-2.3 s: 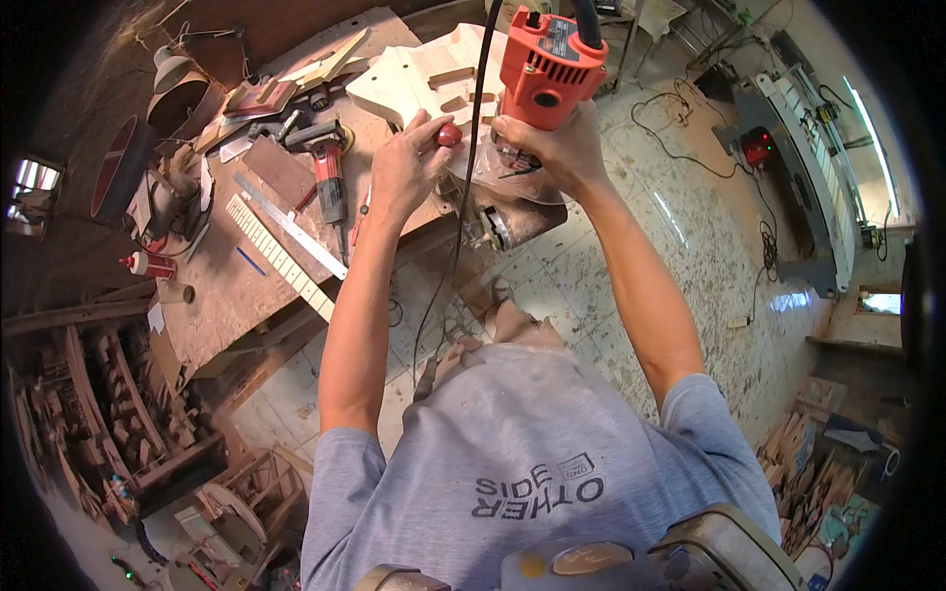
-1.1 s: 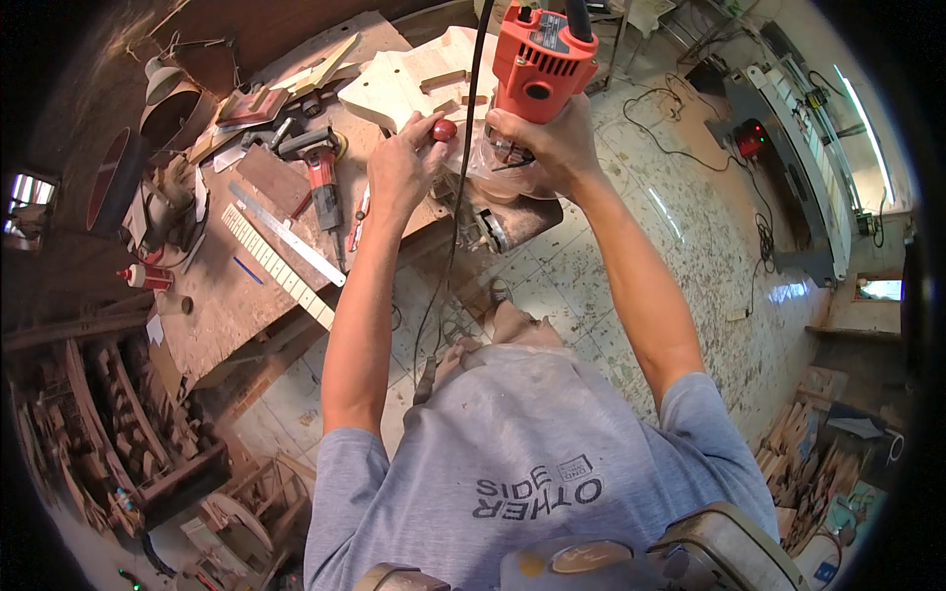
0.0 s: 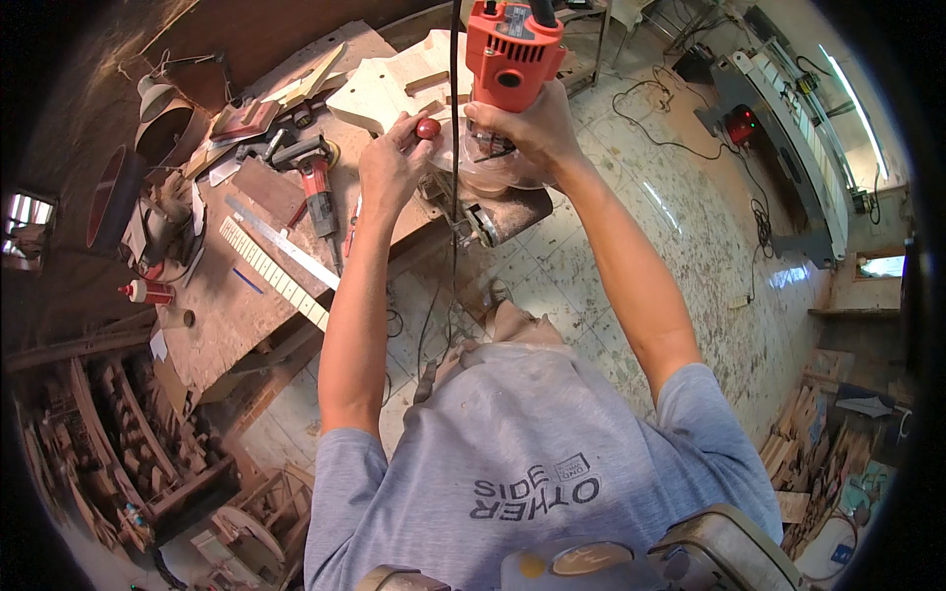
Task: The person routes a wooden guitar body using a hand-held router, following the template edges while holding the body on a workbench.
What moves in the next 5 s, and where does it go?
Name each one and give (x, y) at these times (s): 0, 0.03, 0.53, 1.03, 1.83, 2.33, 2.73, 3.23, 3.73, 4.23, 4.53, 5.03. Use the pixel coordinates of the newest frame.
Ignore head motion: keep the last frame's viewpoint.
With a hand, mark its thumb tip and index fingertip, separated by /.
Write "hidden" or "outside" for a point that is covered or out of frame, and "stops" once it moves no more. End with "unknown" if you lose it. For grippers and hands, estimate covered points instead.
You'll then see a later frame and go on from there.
orange hand-held router: (507, 80) (510, 81) (524, 99) (511, 99) (505, 83) (483, 75) (480, 74) (495, 86) (487, 77) (487, 76) (495, 81) (502, 83)
right hand: (471, 108)/(489, 92) (472, 110)/(490, 93) (481, 124)/(499, 120) (472, 123)/(489, 105) (468, 110)/(482, 96) (450, 103)/(465, 81) (452, 104)/(464, 79) (467, 111)/(481, 93) (457, 104)/(471, 80) (461, 104)/(473, 80) (466, 105)/(481, 84) (469, 111)/(483, 88)

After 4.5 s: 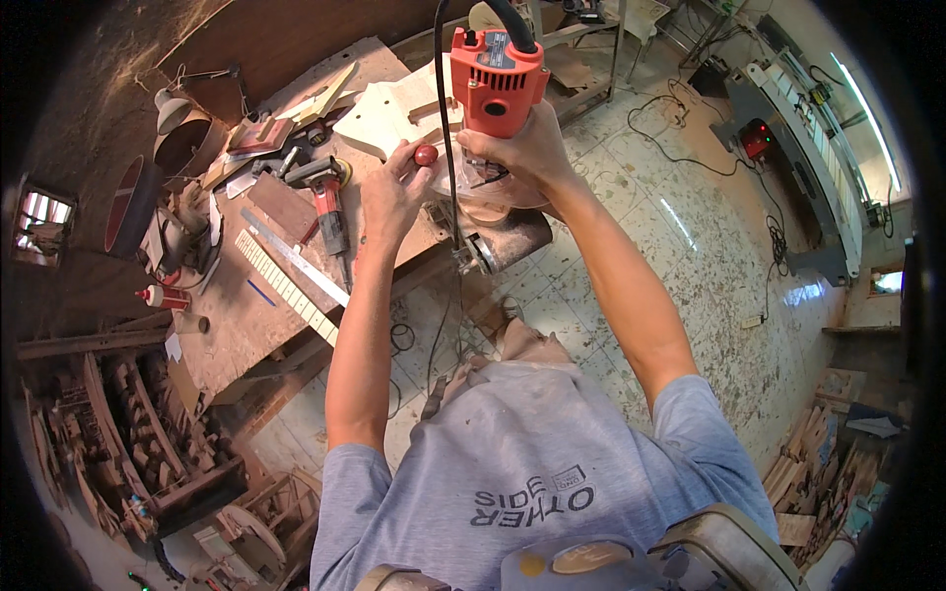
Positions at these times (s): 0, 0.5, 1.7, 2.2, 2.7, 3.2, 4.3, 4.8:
orange hand-held router: (494, 108) (500, 111) (486, 103) (477, 105) (464, 109) (460, 104) (447, 106) (448, 107)
left hand: (426, 170)/(420, 141) (428, 172)/(422, 142) (420, 169)/(408, 143) (417, 169)/(408, 148) (410, 170)/(403, 149) (408, 167)/(399, 147) (403, 168)/(395, 153) (402, 168)/(394, 153)
right hand: (461, 136)/(476, 114) (464, 143)/(479, 118) (458, 134)/(464, 104) (451, 136)/(461, 112) (439, 145)/(449, 102) (437, 135)/(448, 116) (423, 142)/(431, 98) (425, 137)/(431, 109)

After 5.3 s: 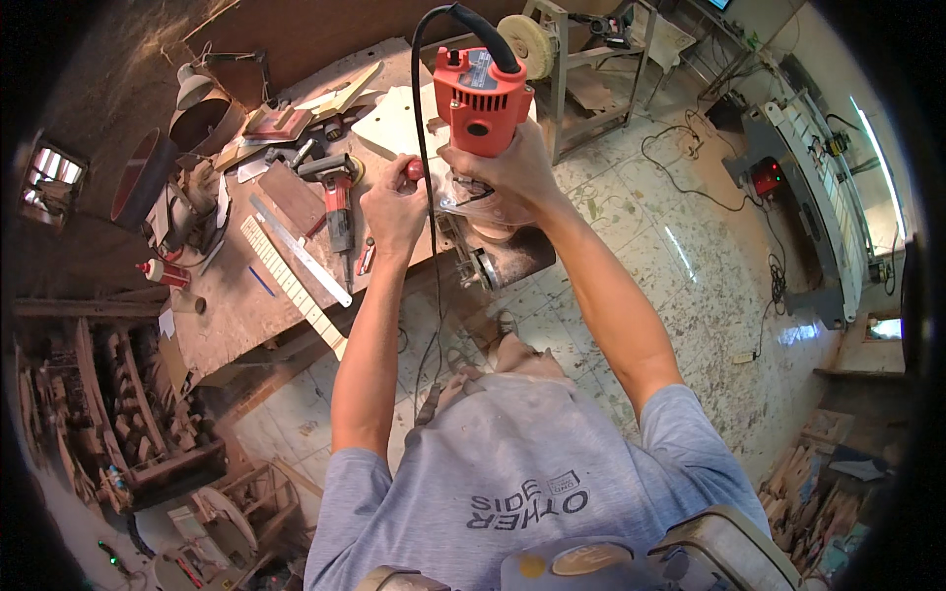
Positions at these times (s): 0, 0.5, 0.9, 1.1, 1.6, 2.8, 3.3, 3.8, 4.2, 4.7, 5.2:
orange hand-held router: (477, 126) (487, 124) (497, 132) (483, 128) (480, 131) (480, 137) (473, 128) (475, 126) (473, 123) stops
right hand: (446, 158)/(460, 127) (456, 152)/(466, 136) (466, 159)/(476, 137) (452, 159)/(467, 128) (448, 163)/(467, 122) (446, 164)/(467, 132) (440, 158)/(459, 132) (442, 157)/(463, 132) (439, 154)/(458, 129) (431, 165)/(461, 115) (434, 155)/(456, 123)

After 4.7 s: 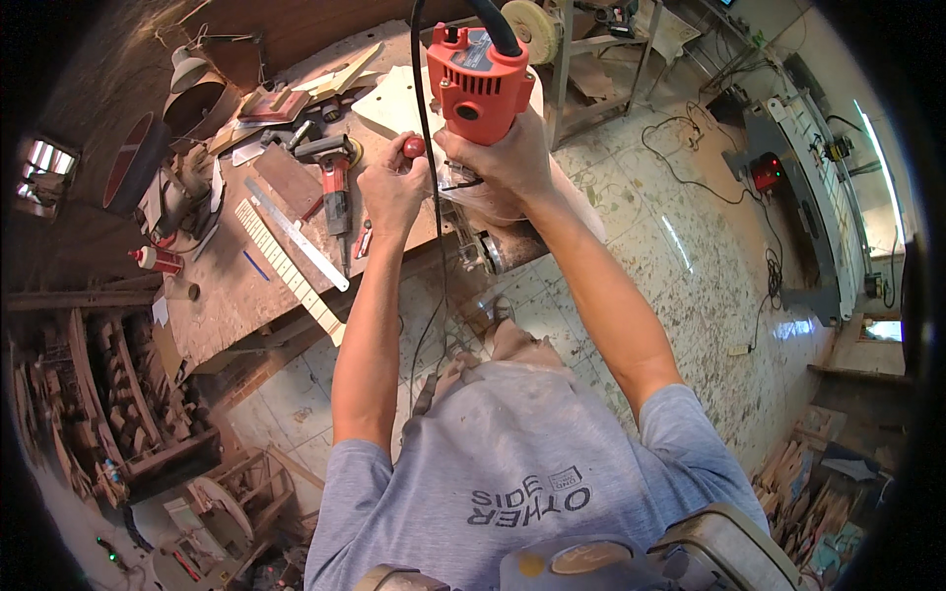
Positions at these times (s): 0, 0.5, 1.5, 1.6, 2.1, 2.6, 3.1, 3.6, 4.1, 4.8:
orange hand-held router: (471, 109) (474, 104) (465, 107) (467, 107) (483, 117) (472, 111) (477, 101) (489, 102) (473, 107) (486, 118)
right hand: (437, 143)/(469, 93) (441, 133)/(463, 102) (437, 134)/(450, 106) (437, 134)/(450, 105) (442, 146)/(465, 107) (433, 147)/(463, 104) (437, 134)/(453, 114) (450, 131)/(466, 115) (435, 136)/(449, 112) (444, 147)/(463, 127)

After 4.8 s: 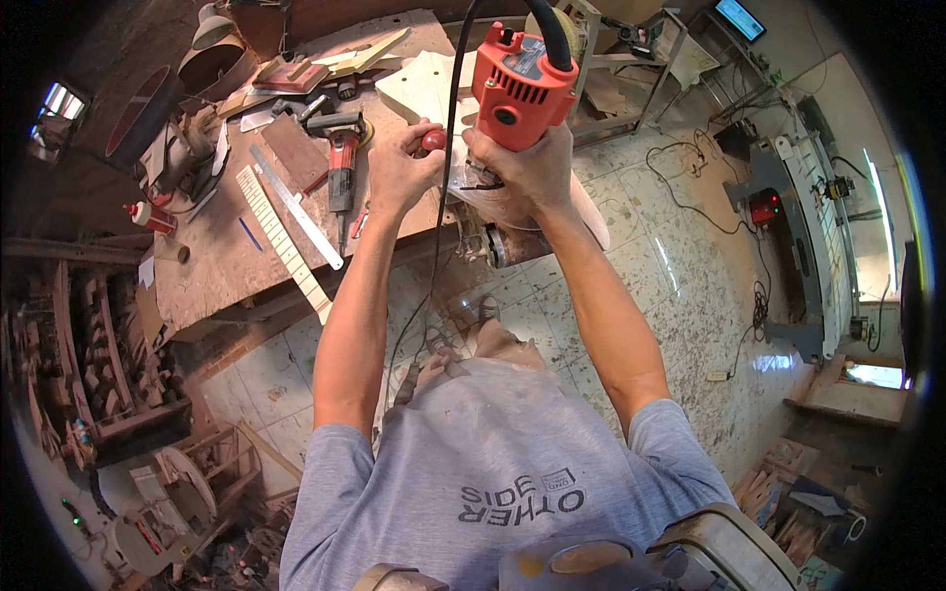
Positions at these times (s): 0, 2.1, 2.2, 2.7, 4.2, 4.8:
orange hand-held router: (508, 114) (509, 109) (513, 107) (506, 97) (529, 113) (536, 115)
right hand: (468, 134)/(488, 118) (470, 130)/(487, 121) (471, 128)/(488, 121) (467, 122)/(486, 113) (483, 134)/(498, 120) (488, 136)/(506, 120)

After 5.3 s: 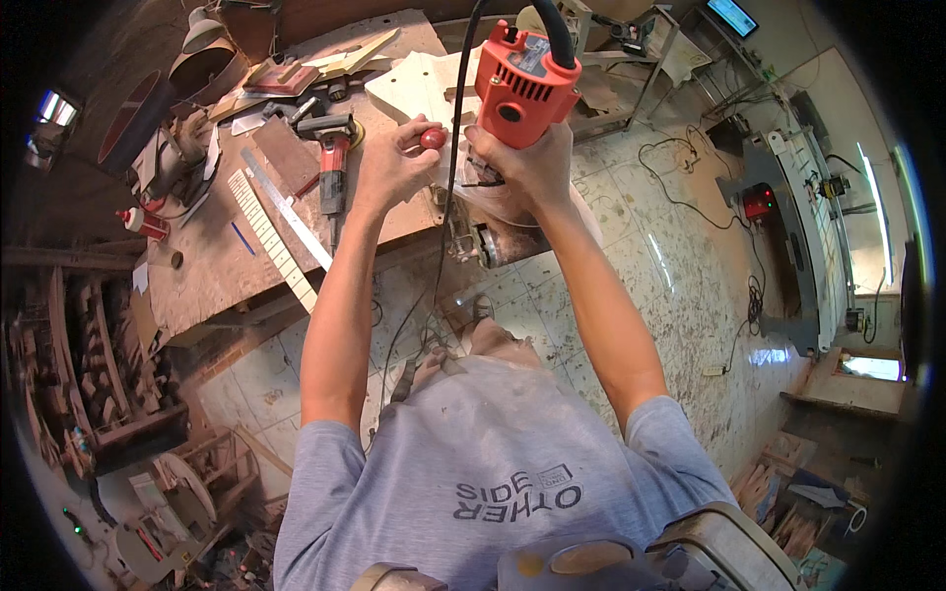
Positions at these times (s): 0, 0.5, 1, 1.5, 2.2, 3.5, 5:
orange hand-held router: (511, 109) (528, 116) (508, 94) (513, 95) (508, 91) (520, 96) (540, 108)
right hand: (471, 133)/(490, 119) (480, 136)/(497, 124) (468, 119)/(483, 110) (472, 119)/(487, 109) (467, 113)/(481, 104) (483, 116)/(497, 104) (498, 129)/(515, 111)

